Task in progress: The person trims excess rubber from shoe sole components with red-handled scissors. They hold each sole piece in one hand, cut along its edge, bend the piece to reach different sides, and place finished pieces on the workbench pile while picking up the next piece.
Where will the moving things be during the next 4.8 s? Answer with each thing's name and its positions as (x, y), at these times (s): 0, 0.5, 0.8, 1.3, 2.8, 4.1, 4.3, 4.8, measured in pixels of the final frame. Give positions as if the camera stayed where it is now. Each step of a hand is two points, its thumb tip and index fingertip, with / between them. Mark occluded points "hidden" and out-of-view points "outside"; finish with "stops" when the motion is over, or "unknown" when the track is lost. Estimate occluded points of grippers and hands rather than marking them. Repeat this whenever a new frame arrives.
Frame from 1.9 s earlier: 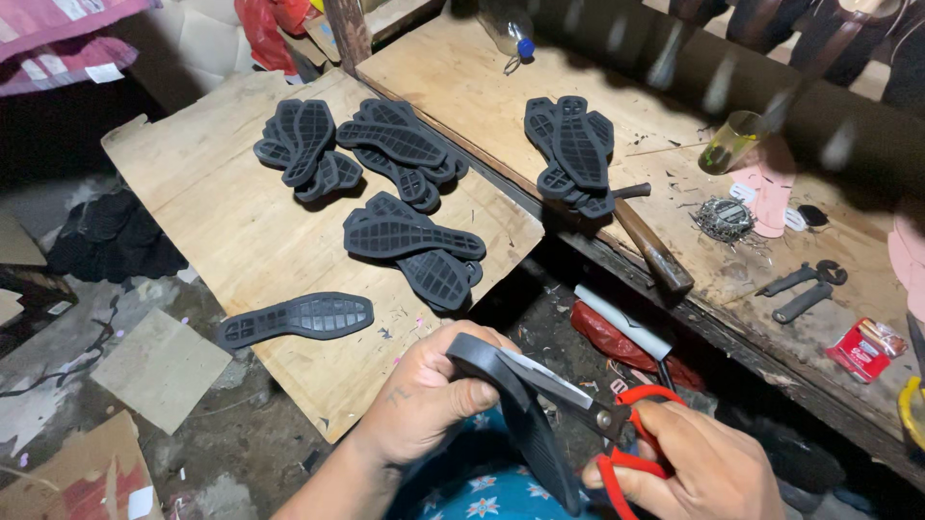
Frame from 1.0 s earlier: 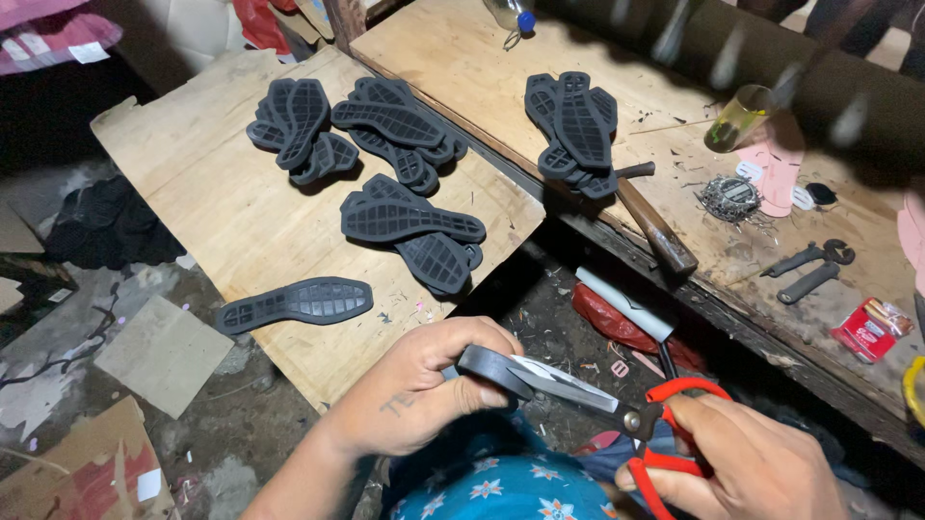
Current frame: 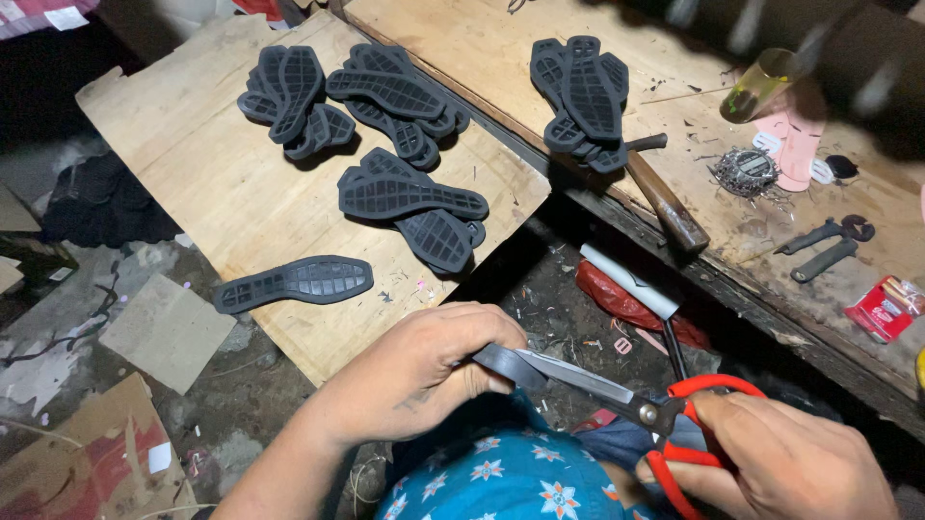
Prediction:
red-handled scissors: (646, 413) (645, 416) (648, 409) (585, 373) (633, 364) (643, 382) (642, 384) (638, 362)
black rubber shoe sole: (513, 373) (511, 376) (508, 362) (514, 340) (497, 384) (473, 405) (473, 406) (522, 438)
left hand: (496, 384)/(512, 354) (495, 388)/(512, 358) (493, 383)/(508, 340) (474, 306)/(524, 248) (451, 310)/(529, 312) (471, 312)/(522, 367) (478, 313)/(529, 372) (555, 377)/(554, 404)
right hand: (673, 478)/(690, 409) (681, 484)/(691, 411) (676, 482)/(690, 410) (581, 437)/(613, 381) (642, 418)/(681, 364) (657, 435)/(695, 369) (660, 439)/(697, 370) (623, 423)/(611, 374)

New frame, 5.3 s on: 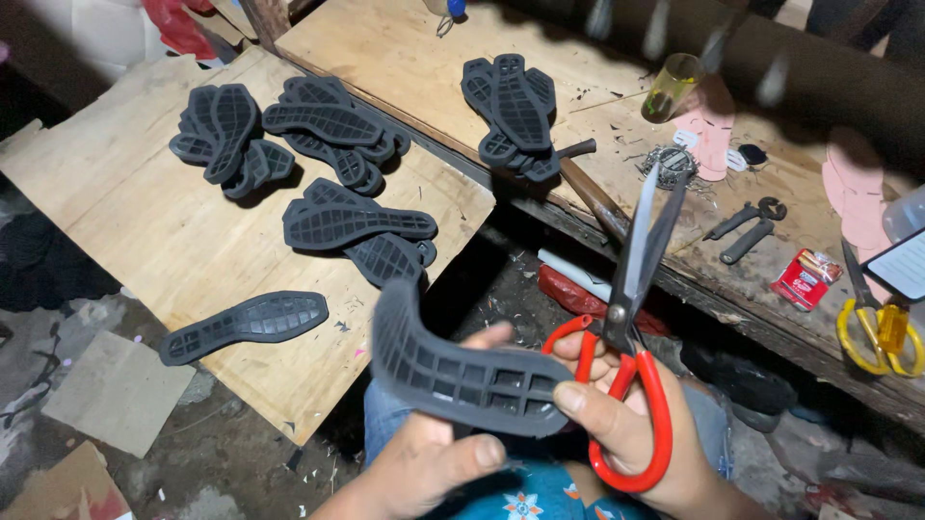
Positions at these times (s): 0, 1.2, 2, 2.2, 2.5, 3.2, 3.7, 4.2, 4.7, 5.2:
red-handled scissors: (619, 318) (578, 372) (584, 383) (576, 380) (540, 398) (569, 397) (581, 402) (579, 406) (567, 419) (552, 359)
black rubber shoe sole: (455, 383) (367, 376) (391, 361) (398, 362) (475, 379) (323, 340) (312, 338) (299, 348) (328, 332) (472, 376)
left hand: (507, 449)/(519, 355) (418, 381)/(387, 325) (433, 373)/(432, 312) (443, 379)/(440, 307) (469, 331)/(490, 342) (395, 346)/(405, 326) (392, 344)/(398, 324) (405, 355)/(406, 337) (401, 361)/(401, 338) (477, 344)/(465, 298)
right hand: (573, 395)/(565, 350) (588, 428)/(620, 368) (599, 436)/(626, 372) (592, 430)/(617, 372) (515, 473)/(532, 377) (564, 473)/(568, 391) (594, 466)/(609, 402) (593, 474)/(611, 399) (585, 502)/(576, 431) (543, 443)/(520, 375)

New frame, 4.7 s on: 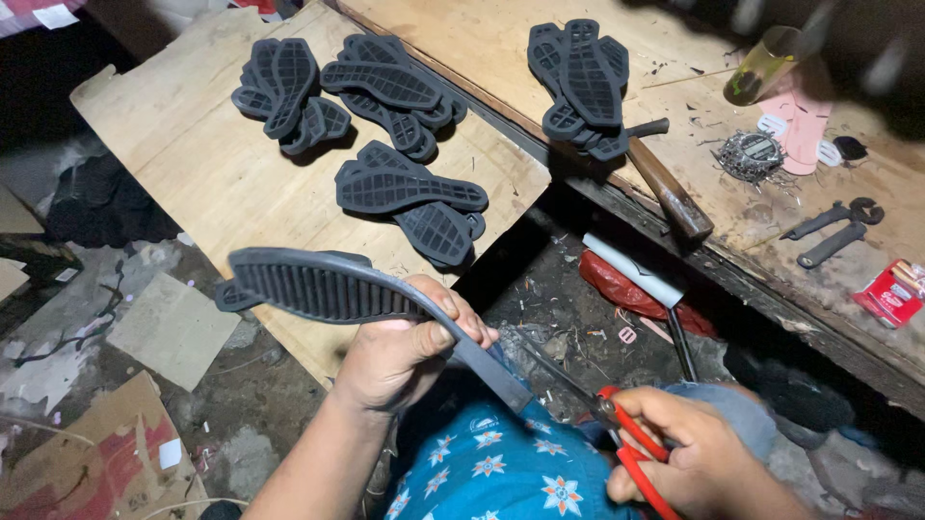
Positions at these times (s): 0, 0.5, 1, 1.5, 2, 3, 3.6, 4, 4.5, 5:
red-handled scissors: (601, 410) (599, 348) (621, 342) (606, 353) (609, 362) (616, 363) (626, 369) (629, 370) (632, 372) (635, 379)
black rubber shoe sole: (376, 296) (514, 357) (536, 356) (513, 338) (518, 346) (516, 376) (501, 394) (497, 402) (488, 405) (476, 414)
left hand: (446, 333)/(447, 310) (522, 324)/(516, 277) (455, 299)/(521, 274) (449, 338)/(508, 274) (453, 348)/(511, 286) (453, 346)/(517, 326) (455, 339)/(521, 303) (455, 340)/(527, 316) (461, 330)/(531, 334) (464, 336)/(532, 358)
right hand: (613, 494)/(610, 423) (582, 433)/(560, 360) (584, 419)/(572, 362) (598, 412)/(633, 347) (602, 419)/(639, 356) (612, 418)/(659, 362) (624, 424)/(674, 365) (634, 427)/(680, 368) (645, 424)/(683, 363) (637, 426)/(681, 374)

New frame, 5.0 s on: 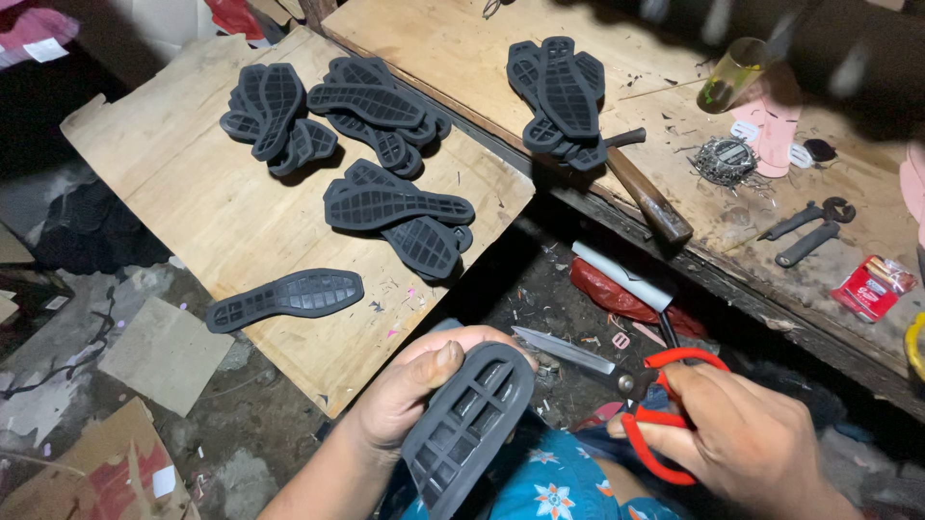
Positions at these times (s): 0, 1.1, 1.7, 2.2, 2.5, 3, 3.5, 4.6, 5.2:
red-handled scissors: (624, 383) (716, 287) (610, 362) (614, 371) (612, 374) (612, 384) (607, 386) (624, 372) (620, 373)
black rubber shoe sole: (467, 423) (565, 375) (429, 352) (424, 344) (427, 344) (444, 349) (467, 359) (473, 310) (485, 338)
left hand: (451, 347)/(521, 366) (528, 451)/(519, 438) (484, 388)/(442, 304) (455, 384)/(422, 299) (459, 388)/(433, 299) (458, 398)/(457, 301) (481, 405)/(483, 311) (488, 359)/(489, 281) (458, 317)/(477, 266)
right hand: (629, 430)/(669, 376) (640, 349)/(650, 311) (597, 426)/(646, 350) (622, 432)/(658, 380) (614, 433)/(654, 370) (627, 444)/(658, 379) (614, 447)/(645, 379) (604, 440)/(600, 382) (594, 437)/(594, 394)

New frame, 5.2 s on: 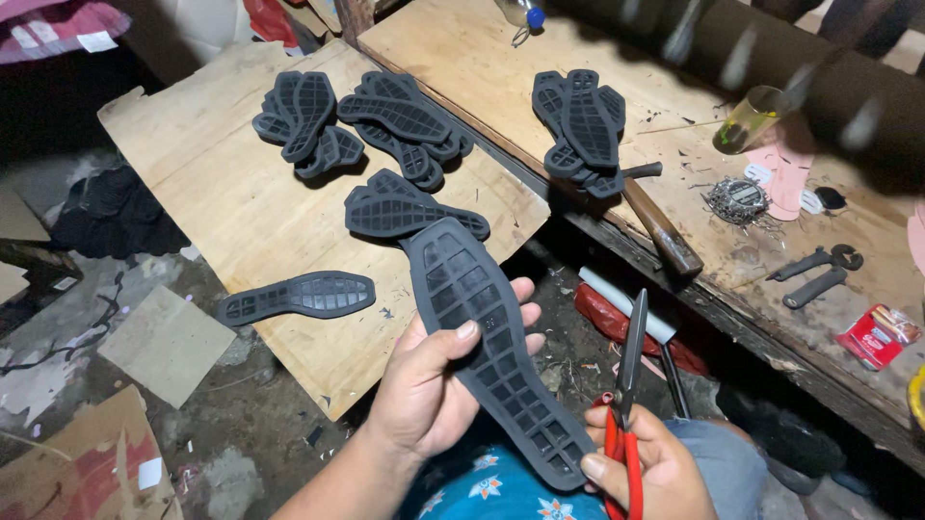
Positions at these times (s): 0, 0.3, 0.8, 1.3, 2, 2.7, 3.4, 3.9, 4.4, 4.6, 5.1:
red-handled scissors: (622, 402) (604, 402) (591, 402) (606, 426) (613, 439) (618, 438) (588, 428) stops
black rubber shoe sole: (491, 354) (489, 362) (493, 367) (491, 363) (485, 379) (495, 388) (505, 379) (497, 381) (496, 381) (498, 381) (507, 386)
left hand: (472, 329)/(492, 281) (445, 336)/(478, 254) (451, 361)/(485, 275) (511, 388)/(488, 348) (508, 400)/(485, 367) (524, 415)/(507, 385) (440, 328)/(453, 315) (432, 326)/(443, 312) (432, 329)/(442, 312) (435, 329)/(442, 312) (450, 338)/(456, 321)
right hand: (591, 464)/(593, 420) (581, 459)/(576, 427) (579, 433)/(578, 414) (598, 500)/(618, 424) (630, 516)/(646, 450) (627, 506)/(654, 438) (593, 492)/(605, 427) (599, 485)/(628, 428) (590, 488)/(628, 435) (595, 487)/(629, 432) (587, 489)/(624, 440)

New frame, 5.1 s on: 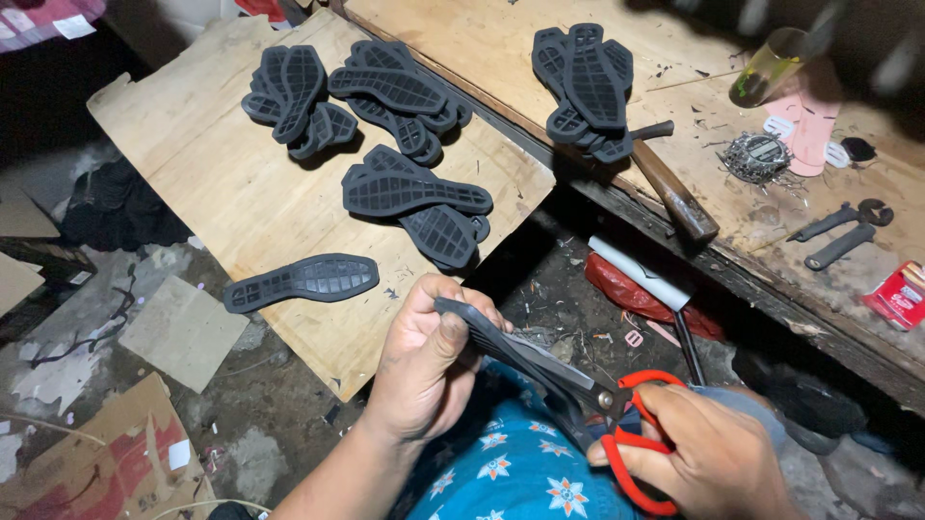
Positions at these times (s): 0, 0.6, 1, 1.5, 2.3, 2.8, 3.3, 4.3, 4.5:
red-handled scissors: (606, 400) (605, 397) (609, 401) (614, 409) (633, 411) (633, 417) (634, 403) (598, 394) (592, 396)
black rubber shoe sole: (513, 364) (523, 364) (525, 366) (520, 370) (498, 357) (509, 376) (562, 424) (452, 308) (458, 314)
left hand: (453, 318)/(459, 299) (482, 334)/(482, 317) (489, 343)/(487, 324) (492, 357)/(483, 330) (501, 370)/(490, 332) (512, 389)/(515, 330) (564, 436)/(547, 353) (480, 343)/(490, 286) (485, 346)/(497, 293)
right hand: (600, 460)/(637, 411) (599, 455)/(640, 408) (599, 458)/(638, 405) (605, 468)/(648, 425) (640, 475)/(670, 413) (652, 492)/(672, 424) (609, 488)/(606, 404) (568, 453)/(606, 384) (566, 458)/(601, 395)

